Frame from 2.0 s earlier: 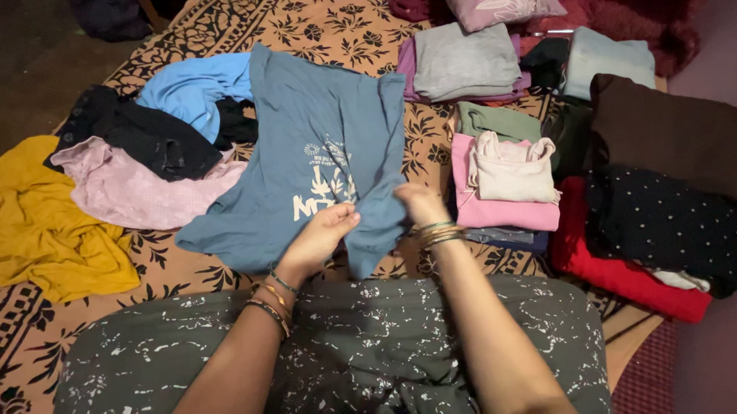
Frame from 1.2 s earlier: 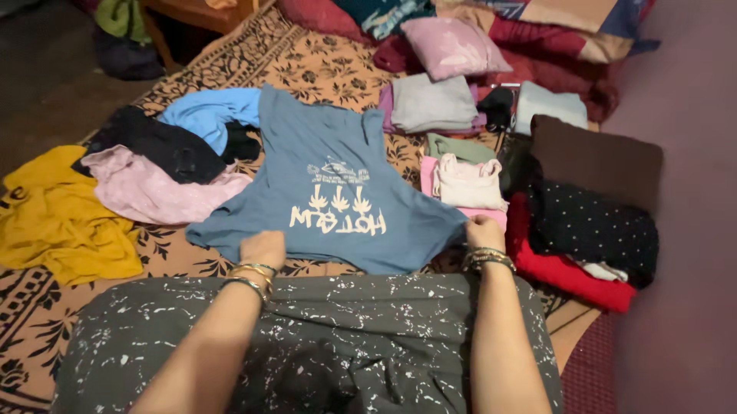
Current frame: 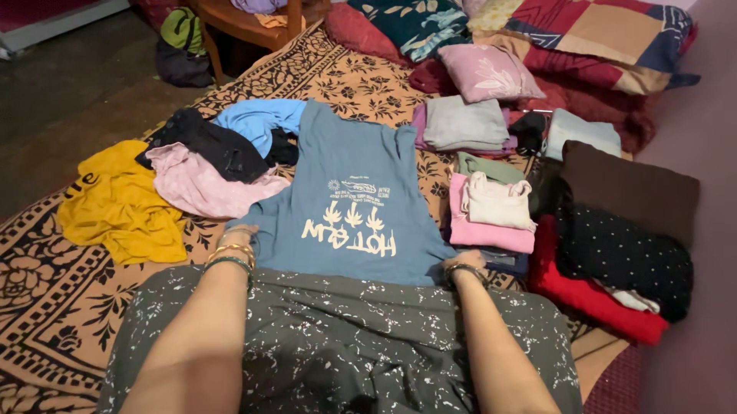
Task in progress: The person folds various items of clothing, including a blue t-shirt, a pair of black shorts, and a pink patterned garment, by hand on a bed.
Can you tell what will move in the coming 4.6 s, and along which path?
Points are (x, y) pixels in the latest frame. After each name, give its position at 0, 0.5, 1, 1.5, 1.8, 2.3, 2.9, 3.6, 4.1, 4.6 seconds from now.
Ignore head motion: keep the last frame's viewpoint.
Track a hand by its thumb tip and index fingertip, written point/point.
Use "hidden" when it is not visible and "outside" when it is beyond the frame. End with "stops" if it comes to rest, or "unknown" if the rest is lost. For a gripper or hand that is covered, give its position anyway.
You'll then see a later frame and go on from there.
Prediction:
slate blue printed t-shirt: (351, 201) (353, 199) (346, 203) (352, 198) (354, 197) (354, 198) (353, 197) (370, 160) (363, 162) (360, 177)
left hand: (259, 228)/(243, 243) (240, 224)/(236, 233) (202, 228)/(207, 238) (241, 210)/(231, 210) (281, 197)/(278, 194) (288, 190)/(269, 185) (273, 149)/(273, 156) (182, 83)/(171, 71) (194, 102)/(190, 94) (198, 107)/(189, 85)
right hand: (439, 264)/(474, 256) (445, 269)/(466, 266) (458, 252)/(470, 256) (458, 244)/(468, 236) (428, 224)/(430, 212) (421, 215)/(437, 214) (443, 184)/(438, 181) (570, 130)/(577, 119) (543, 130)/(544, 109) (536, 130)/(536, 122)

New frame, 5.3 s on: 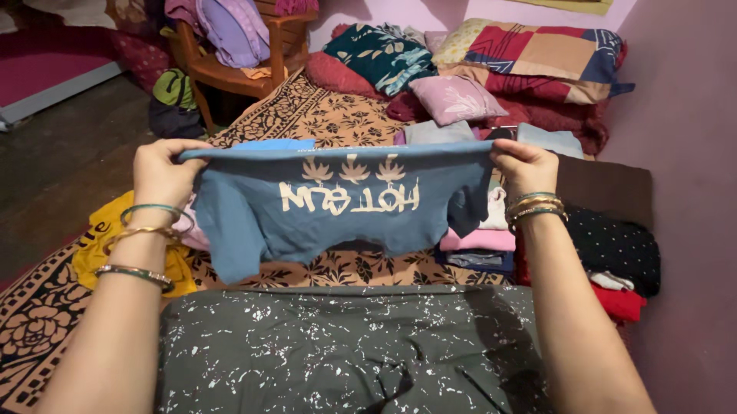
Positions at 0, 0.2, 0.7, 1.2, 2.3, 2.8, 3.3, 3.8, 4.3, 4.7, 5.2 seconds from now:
slate blue printed t-shirt: (348, 200) (344, 201) (336, 247) (333, 241) (323, 248) (322, 248) (321, 245) (323, 245) (323, 248) (327, 247) (317, 252)
left hand: (205, 162)/(205, 145) (197, 165)/(196, 154) (247, 195)/(242, 193) (255, 189)/(245, 186) (370, 274)/(371, 265) (363, 285)/(369, 280) (375, 284)/(385, 269) (347, 234)/(360, 243) (375, 244)/(361, 240) (368, 238)/(366, 237) (322, 264)/(314, 264)
right hand: (495, 157)/(498, 143) (488, 155)/(492, 140) (419, 193)/(419, 186) (402, 196)/(406, 192) (427, 233)/(429, 235) (416, 234)/(429, 245) (427, 224)/(435, 213) (361, 240)/(355, 226) (398, 204)/(395, 189) (389, 178)/(390, 178) (345, 206)/(344, 199)

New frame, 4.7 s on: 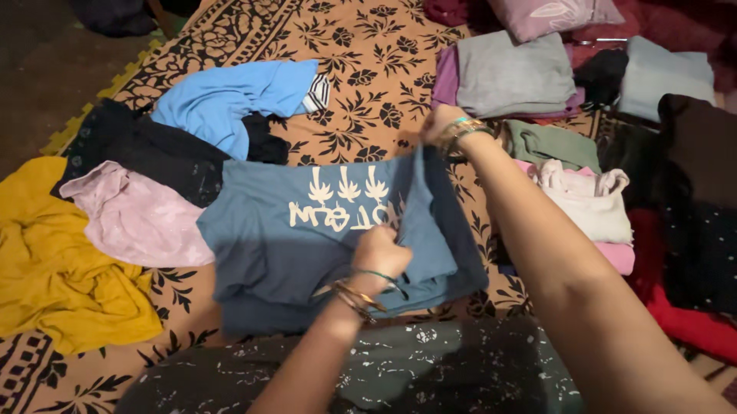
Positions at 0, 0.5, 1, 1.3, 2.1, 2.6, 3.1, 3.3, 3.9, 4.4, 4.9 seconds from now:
slate blue printed t-shirt: (340, 244) (326, 243) (323, 242) (306, 243) (309, 240) (356, 211) (360, 210) (356, 214) (364, 227) (370, 225) (382, 225)
left hand: (400, 244)/(395, 237) (334, 263)/(323, 258) (341, 235)/(317, 235) (324, 221)/(311, 217) (359, 213)/(343, 179) (352, 196)/(328, 167) (349, 204)/(328, 190) (365, 287)/(360, 263) (382, 286)/(377, 275) (299, 216)/(272, 225) (354, 206)/(343, 200)
right hand: (426, 136)/(426, 135) (361, 177)/(359, 164) (417, 245)/(427, 227) (365, 264)/(368, 248) (377, 167)/(392, 176) (419, 145)/(435, 143) (386, 271)/(400, 236) (421, 278)/(414, 246) (441, 290)/(443, 265) (381, 299)/(372, 274) (377, 301)/(370, 273)

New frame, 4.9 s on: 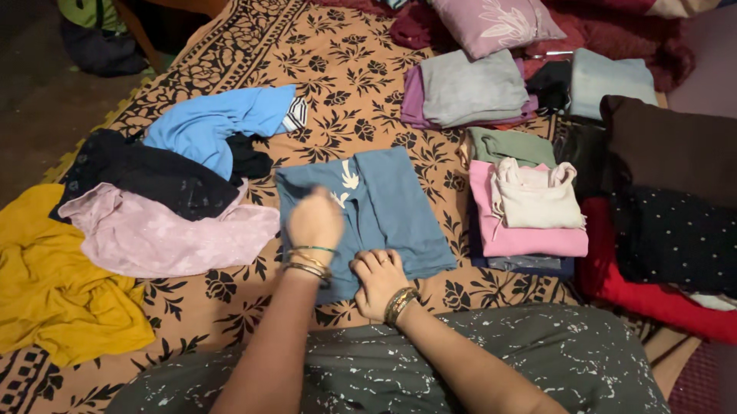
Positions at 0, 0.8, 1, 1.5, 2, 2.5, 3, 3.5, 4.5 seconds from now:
slate blue printed t-shirt: (363, 221) (371, 224) (370, 222) (392, 219) (392, 220) (387, 213) (380, 220) (386, 226) (386, 249)
left hand: (336, 206)/(327, 202) (301, 200)/(288, 173) (280, 186)/(278, 176) (334, 134)/(330, 140) (363, 173)/(359, 165) (387, 202)/(374, 171) (354, 233)/(337, 250) (365, 260)/(346, 261) (341, 217)/(345, 230)
right hand: (362, 290)/(354, 264) (309, 308)/(311, 276) (295, 303)/(296, 274) (388, 250)/(387, 244) (410, 255)/(413, 251) (362, 260)/(378, 226) (427, 238)/(444, 229) (438, 252)/(440, 255) (443, 214)/(437, 222)

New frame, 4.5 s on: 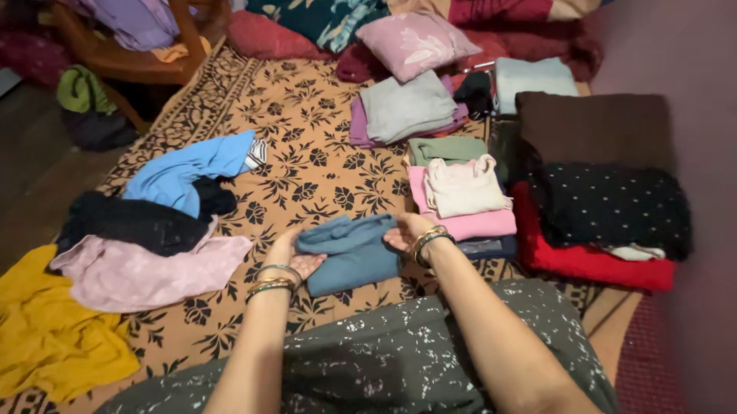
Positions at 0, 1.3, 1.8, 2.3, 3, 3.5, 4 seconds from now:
slate blue printed t-shirt: (349, 253) (338, 250) (343, 252) (349, 251) (357, 276) (362, 283) (370, 270)
left hand: (301, 229)/(310, 242) (352, 269)/(345, 228) (341, 250)/(331, 224) (329, 251)/(326, 256) (304, 279)/(323, 264) (315, 295)/(332, 276) (345, 302)/(344, 270)
right hand: (397, 215)/(394, 223) (338, 253)/(339, 223) (350, 234)/(361, 209) (375, 238)/(389, 245) (397, 263)/(383, 260) (406, 276)/(385, 266) (472, 254)/(410, 239)

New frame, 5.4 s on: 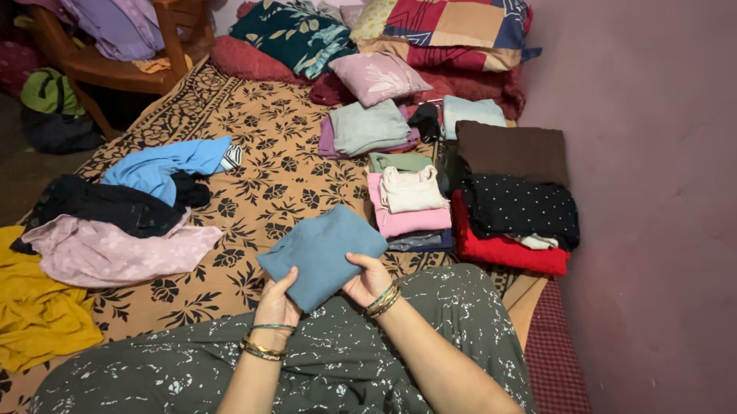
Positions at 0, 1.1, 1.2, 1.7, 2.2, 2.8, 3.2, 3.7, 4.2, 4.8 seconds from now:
slate blue printed t-shirt: (321, 254) (319, 258) (321, 258) (379, 235) (327, 249) (368, 217) (406, 200) (409, 203) (410, 207) (403, 210)
left hand: (294, 267)/(297, 252) (282, 274)/(284, 252) (283, 270)/(286, 251) (259, 248)/(268, 230) (278, 249)/(298, 247) (343, 229)/(345, 216) (388, 196)/(389, 194) (399, 199)/(401, 177) (407, 211)/(404, 187) (260, 247)/(249, 235)
right hand: (349, 255)/(334, 237) (355, 247)/(339, 252) (353, 250)/(343, 248) (389, 227)/(388, 213) (359, 234)/(350, 226) (406, 198)/(406, 182) (448, 183)/(465, 169) (402, 191)/(412, 180) (404, 198)/(413, 184) (390, 205)/(397, 187)

